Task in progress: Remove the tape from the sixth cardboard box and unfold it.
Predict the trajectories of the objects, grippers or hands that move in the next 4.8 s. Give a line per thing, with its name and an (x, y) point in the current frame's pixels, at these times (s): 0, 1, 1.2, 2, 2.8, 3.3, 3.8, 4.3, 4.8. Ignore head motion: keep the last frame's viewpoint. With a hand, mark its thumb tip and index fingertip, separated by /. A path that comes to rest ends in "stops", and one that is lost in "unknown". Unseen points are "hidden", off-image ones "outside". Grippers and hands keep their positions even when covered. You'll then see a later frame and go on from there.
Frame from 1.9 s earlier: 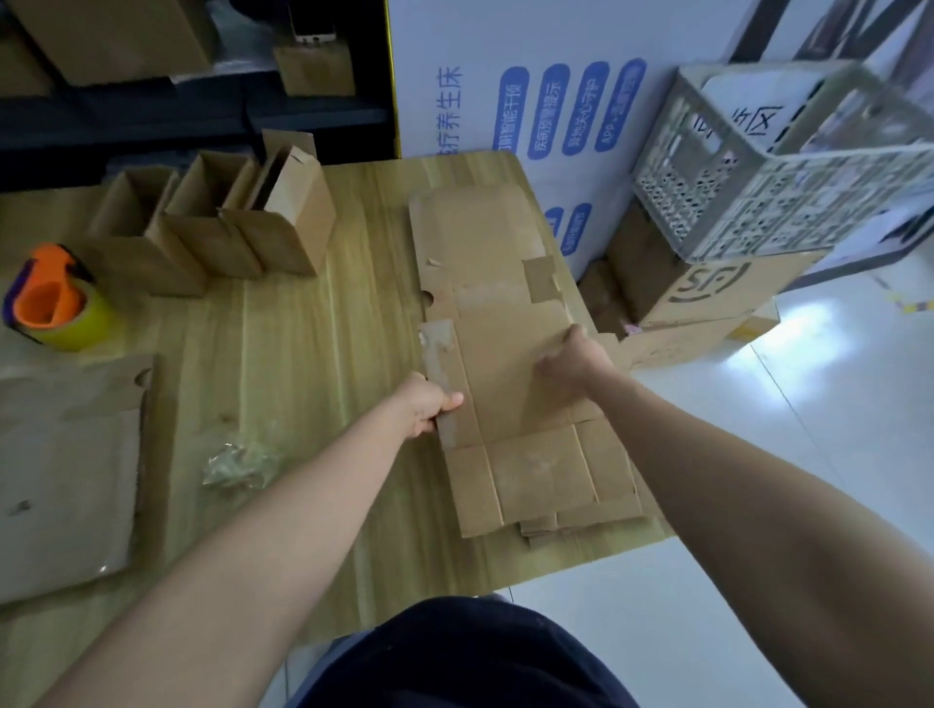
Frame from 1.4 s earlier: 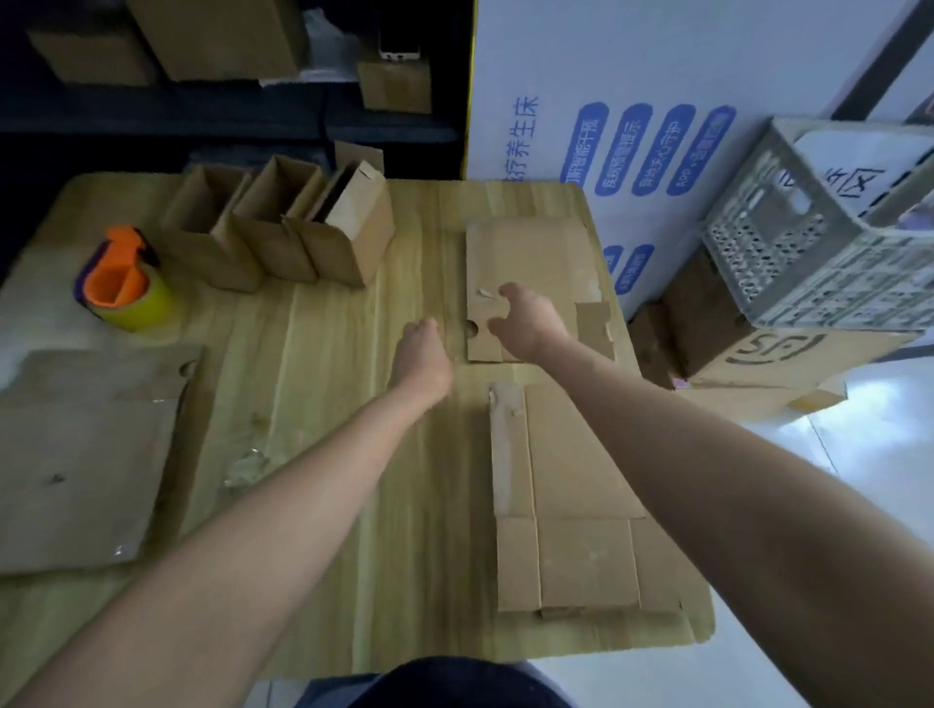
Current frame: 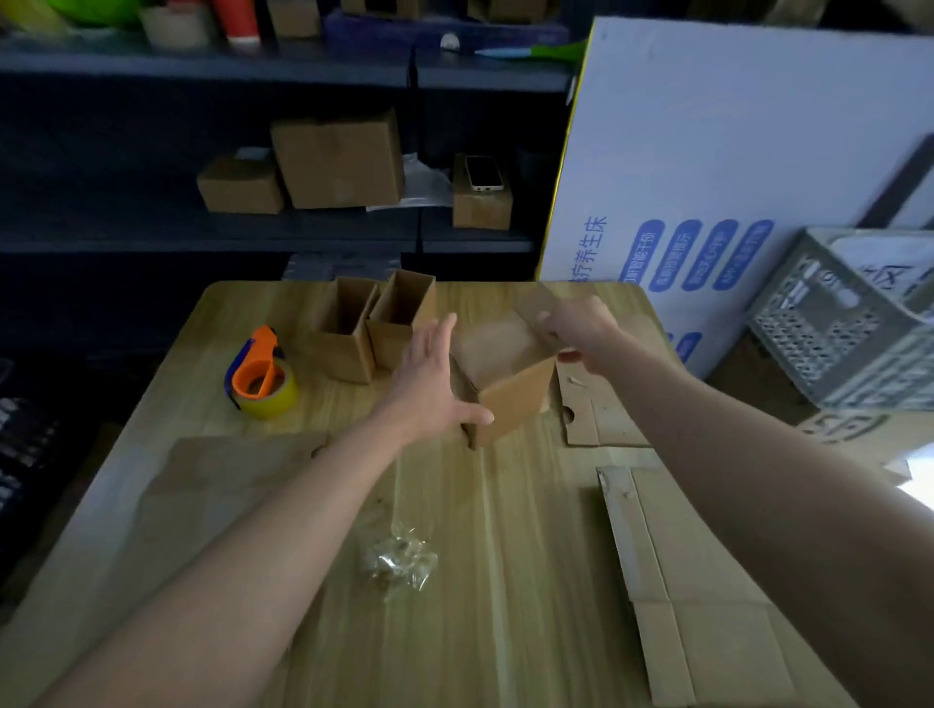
small cardboard box with raised flap: (506, 375) (559, 484) (555, 487) (561, 542) (568, 543) (569, 544) (569, 546) (568, 551) (559, 553)
strip of clear tape: hidden (558, 537) (531, 496) hidden hidden hidden hidden (557, 534) (510, 538)
left hand: (495, 416)/(452, 309) (520, 427)/(514, 451) (499, 444)/(503, 479) (528, 516)/(524, 492) (526, 499)/(527, 505) (536, 512)/(532, 517) (558, 522)/(550, 505) (546, 530)/(549, 539) (504, 524)/(483, 515)
right hand: (544, 325)/(548, 318) (616, 442)/(616, 452) (612, 478)/(608, 473) (594, 513)/(618, 489) (583, 558)/(584, 464) (585, 562)/(583, 468) (584, 561)/(582, 475) (585, 563)/(583, 473) (589, 576)/(582, 470)

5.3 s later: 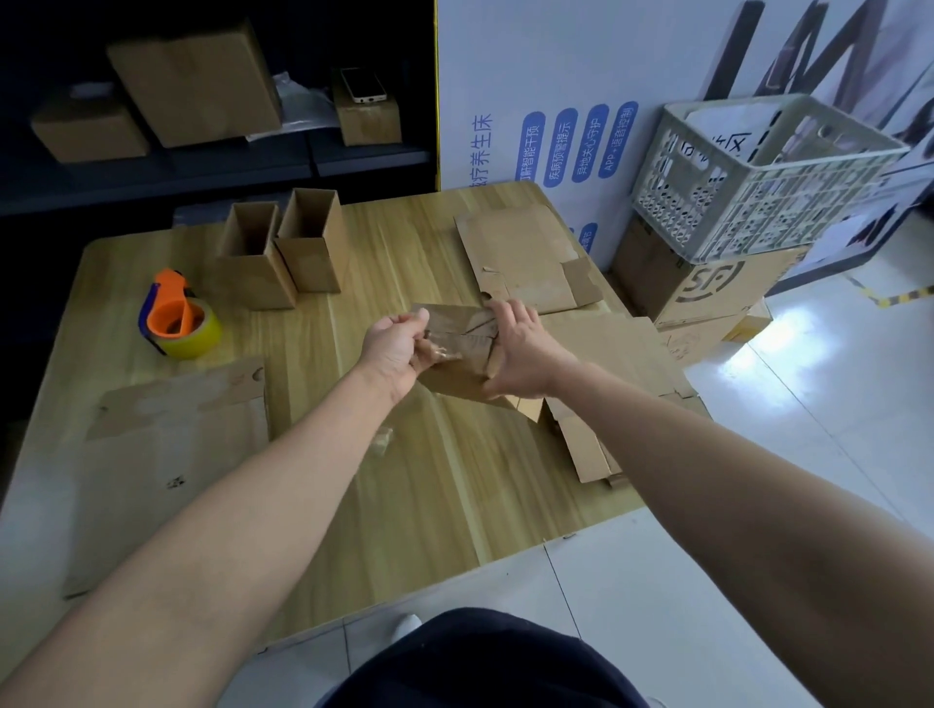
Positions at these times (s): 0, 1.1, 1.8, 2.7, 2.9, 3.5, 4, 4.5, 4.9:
small cardboard box with raised flap: (464, 353) (473, 403) (459, 400) (469, 355) (438, 356) (427, 365) stops
strip of clear tape: (441, 349) (404, 360) (425, 360) (293, 384) (312, 362) (362, 430) (333, 412) (337, 408) hidden
left hand: (427, 315)/(414, 322) (376, 350)/(370, 349) (427, 367)/(436, 354) (231, 377)/(242, 357) (304, 369)/(299, 349) (334, 440)/(366, 414) (315, 395)/(322, 367) (309, 381)/(327, 377) (406, 343)/(389, 314)
right hand: (477, 391)/(487, 299) (477, 428)/(486, 348) (469, 430)/(474, 347) (480, 388)/(493, 314) (451, 390)/(465, 313) (435, 400)/(455, 326) (416, 389)/(454, 318) (410, 389)/(443, 318) (416, 356)/(450, 320)

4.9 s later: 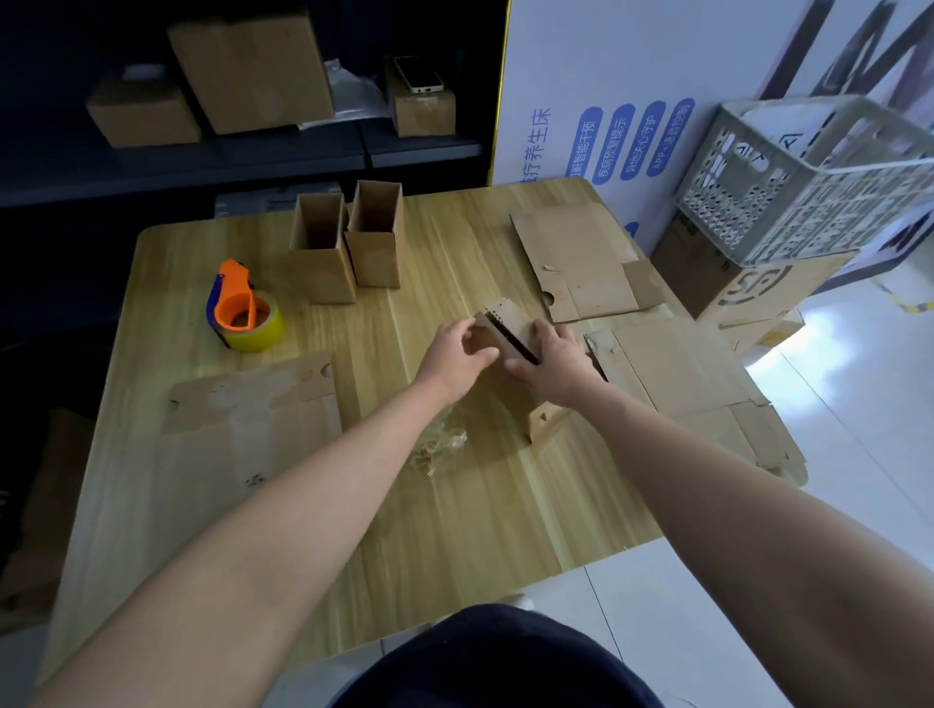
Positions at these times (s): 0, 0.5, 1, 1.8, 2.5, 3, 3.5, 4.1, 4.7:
small cardboard box with raised flap: (518, 365) (527, 379) (525, 373) (502, 323) (504, 343) (532, 353) (545, 329) (529, 371) (540, 355)
left hand: (496, 346)/(474, 315) (525, 339)/(466, 308) (478, 353)/(449, 306) (447, 281)/(453, 306) (451, 305)/(470, 321) (492, 314)/(481, 336) (488, 270)/(510, 291) (506, 363)/(497, 363) (508, 349)/(501, 342)
right hand: (505, 359)/(534, 322) (554, 331)/(551, 354) (548, 321)/(558, 343) (522, 333)/(531, 326) (526, 332)/(565, 329) (578, 322)/(576, 351) (621, 257)/(604, 303) (575, 369)/(585, 364) (555, 323)/(567, 341)

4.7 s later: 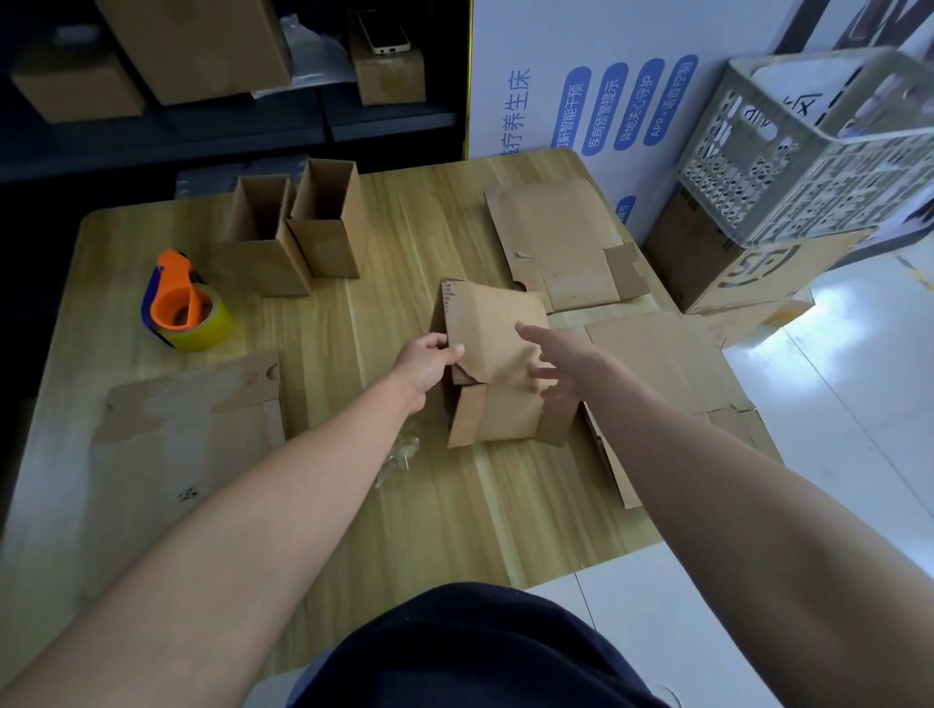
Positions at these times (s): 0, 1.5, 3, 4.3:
small cardboard box with raised flap: (499, 358) (485, 370) (486, 359) (450, 315)
left hand: (462, 352)/(457, 343) (444, 303)/(430, 299) (457, 354)/(440, 358) (430, 354)/(414, 304)
right hand: (512, 326)/(532, 341) (523, 299)/(533, 313) (516, 336)/(533, 336) (473, 340)/(472, 293)

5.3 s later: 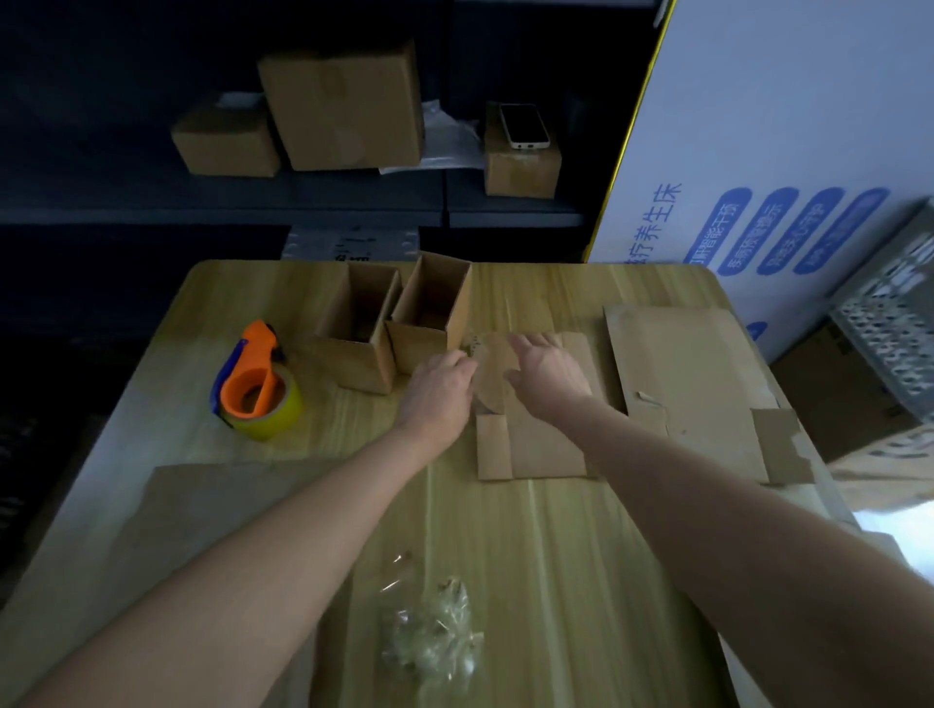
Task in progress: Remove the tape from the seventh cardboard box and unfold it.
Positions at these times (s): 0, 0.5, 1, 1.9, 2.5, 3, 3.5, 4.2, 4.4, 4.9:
small open cardboard box: (430, 311) (431, 316) (484, 329) (669, 564) (623, 649) (598, 670) (598, 676) (596, 673) (597, 677) (602, 682)
strip of clear tape: hidden hidden (427, 334) (657, 623) hidden hidden hidden hidden hidden (602, 678)
left hand: (470, 378)/(480, 358) (349, 356)/(369, 340) (445, 405)/(375, 265) (565, 488)/(581, 539) outside/(597, 564) outside/(585, 607) (591, 682)/(575, 652) (574, 641)/(575, 657) (571, 633)/(573, 655) outside/(598, 674)
right hand: (510, 362)/(509, 326) (441, 325)/(438, 317) (534, 255)/(523, 287) (805, 568)/(769, 573) (656, 619)/(709, 582) outside/(650, 594) outside/(649, 606) outside/(649, 609) outside/(650, 607) outside/(649, 602)

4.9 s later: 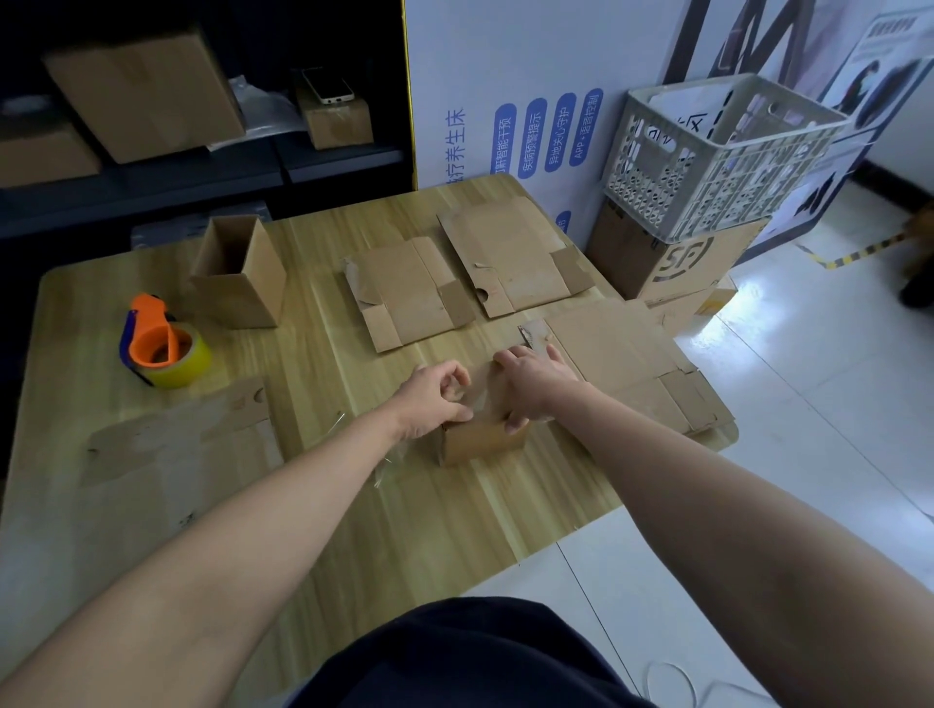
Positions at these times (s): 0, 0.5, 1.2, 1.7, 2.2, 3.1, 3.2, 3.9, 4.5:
small open cardboard box: (483, 415) (476, 403) (471, 392) (471, 409) (474, 400) (464, 351) (459, 354) (452, 386) (418, 381)
strip of clear tape: (470, 391) (453, 389) (430, 372) (436, 405) (438, 387) (382, 421) (386, 432) (380, 426) (362, 428)
left hand: (470, 414)/(467, 390) (418, 392)/(407, 362) (398, 351)/(396, 342) (442, 390)/(429, 385) (438, 366)/(432, 373) (368, 417)/(376, 416) (379, 431)/(384, 428) (393, 453)/(367, 387) (362, 436)/(338, 444)
right hand: (502, 429)/(495, 357) (495, 428)/(501, 349) (479, 419)/(498, 336) (492, 442)/(508, 355) (477, 428)/(480, 347) (476, 375)/(497, 318) (473, 380)/(492, 319) (458, 412)/(477, 346) (422, 407)/(441, 342)

